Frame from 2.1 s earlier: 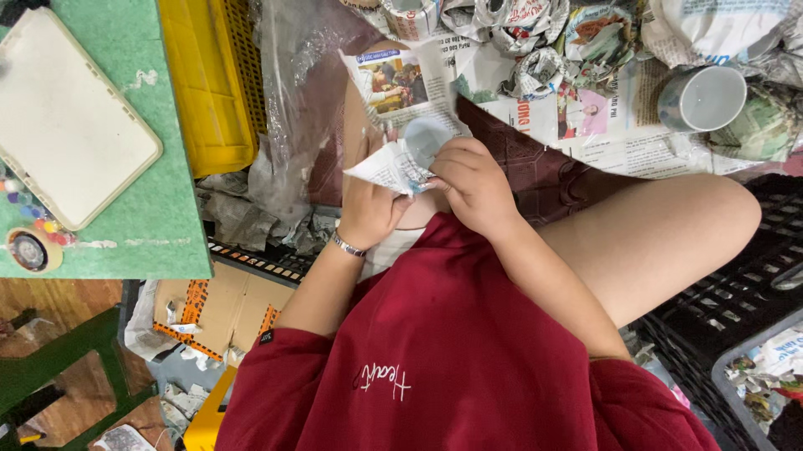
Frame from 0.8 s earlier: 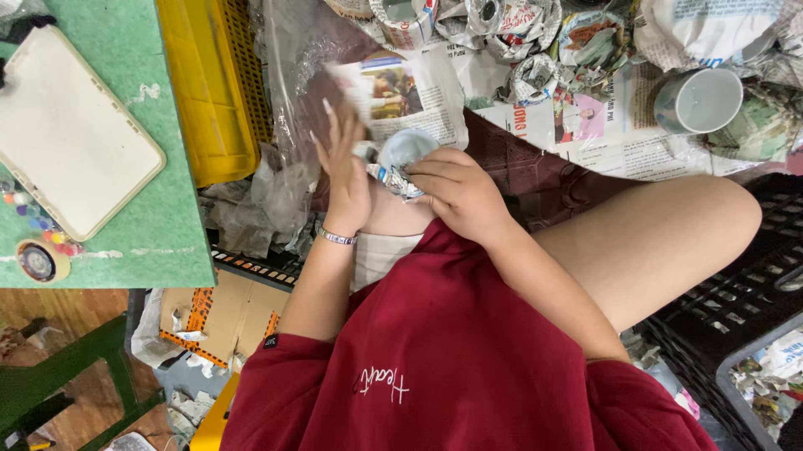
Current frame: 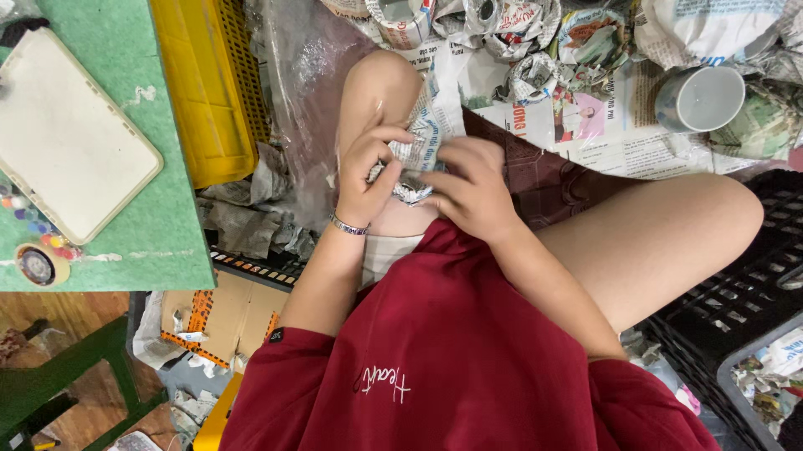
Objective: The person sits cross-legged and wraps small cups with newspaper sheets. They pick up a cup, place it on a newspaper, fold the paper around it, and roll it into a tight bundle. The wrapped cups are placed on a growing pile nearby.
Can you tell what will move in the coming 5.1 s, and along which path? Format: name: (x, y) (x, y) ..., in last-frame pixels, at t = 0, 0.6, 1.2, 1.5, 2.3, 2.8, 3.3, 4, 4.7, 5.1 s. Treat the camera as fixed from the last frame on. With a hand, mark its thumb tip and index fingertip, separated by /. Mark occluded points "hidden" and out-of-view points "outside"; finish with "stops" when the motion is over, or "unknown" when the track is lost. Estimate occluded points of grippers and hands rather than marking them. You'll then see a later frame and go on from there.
newspaper sheet with photo and blue text panel: (420, 140) (418, 137) (425, 186) (439, 224) (496, 188) (490, 199) (504, 192) (523, 192) (536, 173) (598, 115)
left hand: (404, 162)/(388, 167) (405, 165)/(375, 155) (413, 167)/(415, 128) (438, 179)/(472, 165) (460, 189)/(460, 128) (500, 213)/(494, 157) (511, 197)/(488, 131) (524, 204)/(554, 189) (541, 198)/(568, 165) (538, 188)/(561, 135)
right hand: (426, 202)/(430, 176) (441, 171)/(443, 132) (445, 193)/(444, 183) (457, 218)/(465, 217) (547, 167)/(518, 178) (528, 185)/(535, 149) (545, 176)/(514, 157) (541, 158)/(523, 153) (564, 143)/(540, 136) (617, 104)/(618, 95)

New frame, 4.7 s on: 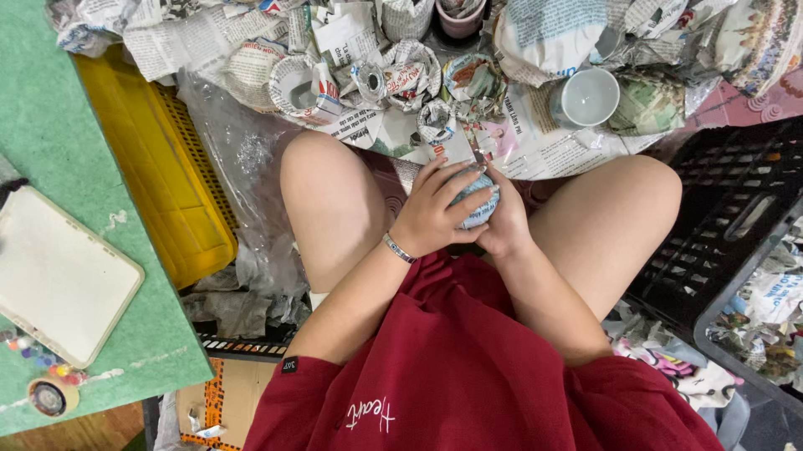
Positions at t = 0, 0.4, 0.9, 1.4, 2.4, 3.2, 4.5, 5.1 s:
newspaper sheet with photo and blue text panel: (473, 199) (507, 138) (527, 110) (525, 114) stops
crumpled newspaper sheet with green picture: (346, 35) (346, 35) (346, 35) (346, 35) (346, 35) (346, 35) (458, 173) (444, 165)
left hand: (482, 222)/(491, 190) (477, 214)/(476, 167) (469, 207)/(461, 159) (464, 205)/(453, 160) (457, 194)/(461, 183) (337, 86)/(325, 49) (440, 180)/(446, 161) (425, 172)/(434, 152)
right hand: (491, 165)/(468, 165) (517, 127)/(516, 118) (498, 119)/(510, 102) (487, 128)/(509, 106) (591, 105)/(609, 81) (553, 105)/(563, 86) (484, 175)/(460, 174) (472, 177)/(463, 151)

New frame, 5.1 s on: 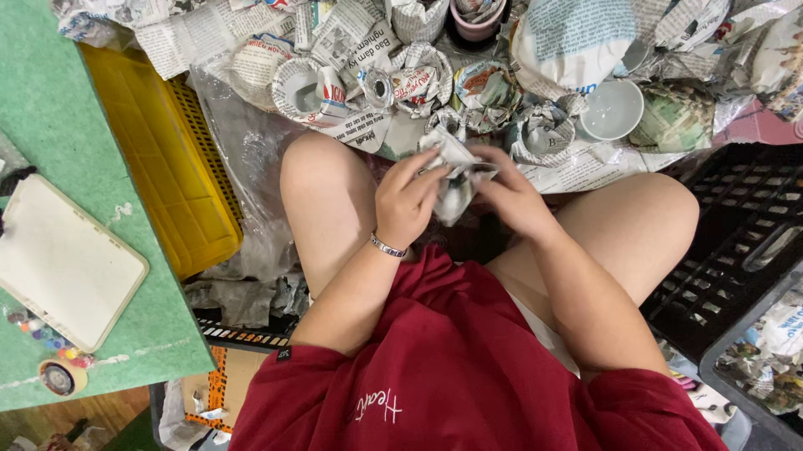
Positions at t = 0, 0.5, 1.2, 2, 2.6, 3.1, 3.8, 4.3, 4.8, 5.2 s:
white ceramic cup with blue pattern: (610, 110) (610, 110) (610, 110) (610, 110) (610, 110) (610, 110) (614, 125) (394, 229) (371, 213) (366, 224)
crumpled newspaper sheet with green picture: (454, 173) (459, 169) (434, 151) (375, 231) (376, 247) (358, 219) (366, 203) (348, 175) (346, 169) (323, 189)
left hand: (434, 181)/(444, 162) (396, 167)/(386, 145) (310, 212)/(311, 183) (298, 269)/(247, 223) (315, 259)/(277, 253) (364, 232)/(332, 208) (365, 232)/(348, 199) (373, 235)/(348, 196) (365, 238)/(335, 200) (309, 214)/(253, 200)
right hand: (482, 187)/(474, 160) (512, 151)/(499, 165) (562, 154)/(548, 140) (452, 205)/(462, 188) (449, 236)/(447, 227) (515, 211)/(514, 187) (596, 156)/(611, 145) (437, 274)/(435, 256) (385, 245)/(384, 233) (385, 251)/(370, 248)

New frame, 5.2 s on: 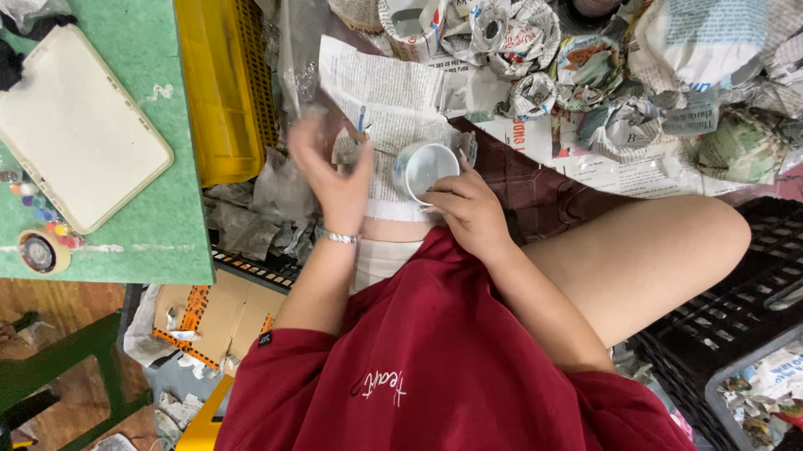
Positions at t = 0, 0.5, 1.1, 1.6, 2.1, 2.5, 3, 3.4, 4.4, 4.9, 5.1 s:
crumpled newspaper sheet with green picture: (386, 125) (373, 131) (420, 162) (420, 165) (399, 190) (395, 186) (390, 172) (392, 164) (391, 166) (390, 172) (390, 174)
left hand: (370, 146)/(320, 111) (344, 130)/(344, 118) (423, 215)/(404, 193) (399, 211)/(400, 179) (394, 213)/(406, 184) (395, 224)/(396, 191) (423, 223)/(417, 188) (409, 202)/(414, 189) (387, 218)/(353, 176) (344, 170)/(339, 152) (351, 165)/(354, 157)
right hand: (436, 206)/(425, 197) (440, 206)/(421, 200) (469, 199)/(480, 177) (453, 178)/(459, 150) (422, 191)/(417, 179) (413, 198)/(420, 183) (410, 175)/(419, 173) (421, 179)/(421, 156) (428, 174)/(431, 175) (430, 186)/(436, 187) (425, 191)/(433, 191)

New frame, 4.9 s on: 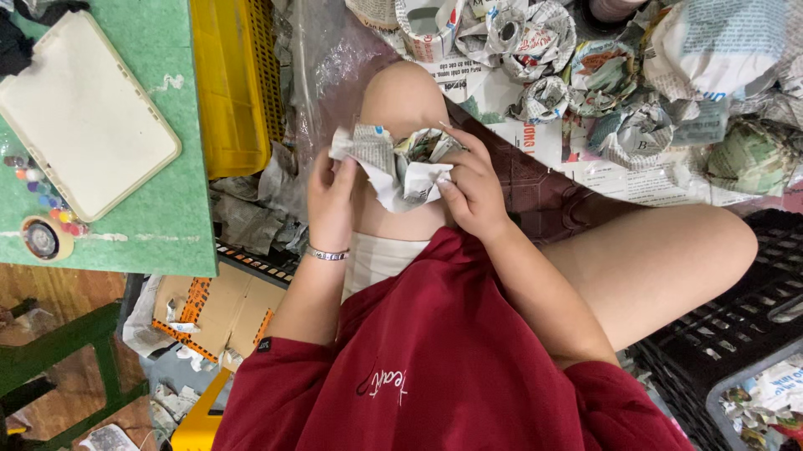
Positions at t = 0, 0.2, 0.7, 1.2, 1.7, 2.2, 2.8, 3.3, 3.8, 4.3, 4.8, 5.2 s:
crumpled newspaper sheet with green picture: (399, 164) (400, 166) (430, 154) (428, 161) (439, 171) (455, 174) (452, 199) (456, 211) (452, 219) (457, 214) (450, 217) (460, 219)
left hand: (353, 160)/(349, 142) (361, 155)/(364, 147) (420, 187)/(427, 163) (429, 167)/(419, 145) (436, 212)/(429, 142) (476, 196)/(459, 147) (459, 186)/(467, 152) (454, 175)/(479, 165) (454, 176)/(481, 168) (460, 179)/(488, 173) (463, 169)/(485, 181) (475, 175)/(494, 175)
right hand: (439, 179)/(445, 180) (434, 183)/(442, 184) (446, 175)/(449, 172) (448, 172)/(439, 167) (478, 160)/(461, 162) (476, 170)/(467, 163) (457, 215)/(465, 201) (456, 211)/(465, 204) (446, 228)/(457, 218) (450, 224)/(464, 208) (438, 242)/(443, 221) (442, 231)/(453, 212)

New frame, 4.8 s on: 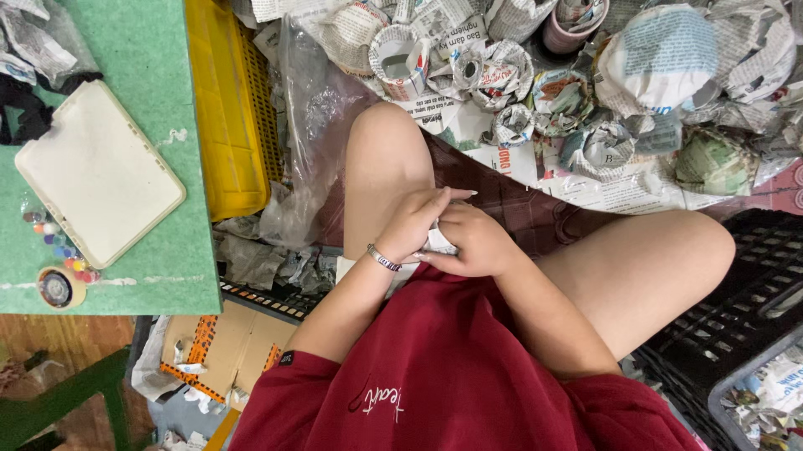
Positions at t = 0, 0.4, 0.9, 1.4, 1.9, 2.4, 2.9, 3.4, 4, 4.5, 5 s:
crumpled newspaper sheet with green picture: (438, 237) (447, 237) (440, 228) (473, 210) (479, 208) (470, 211) (468, 212) (547, 218) (669, 181) (661, 178) (661, 178)
left hand: (445, 191)/(469, 200) (458, 196)/(477, 194) (422, 161)/(436, 143) (488, 238)/(471, 166) (495, 236)/(484, 188) (476, 242)/(476, 187) (476, 238)/(466, 178) (533, 265)/(540, 185) (501, 214)/(495, 157) (508, 203)/(515, 171) (442, 48)/(450, 32)
right hand: (428, 260)/(432, 241) (431, 250)/(440, 231) (438, 227)/(436, 184) (494, 176)/(477, 162) (494, 170)/(466, 153) (490, 174)/(467, 171) (487, 173)/(457, 157) (576, 201)/(557, 180) (636, 165)/(689, 126) (624, 188)/(683, 130) (656, 174)/(686, 149)

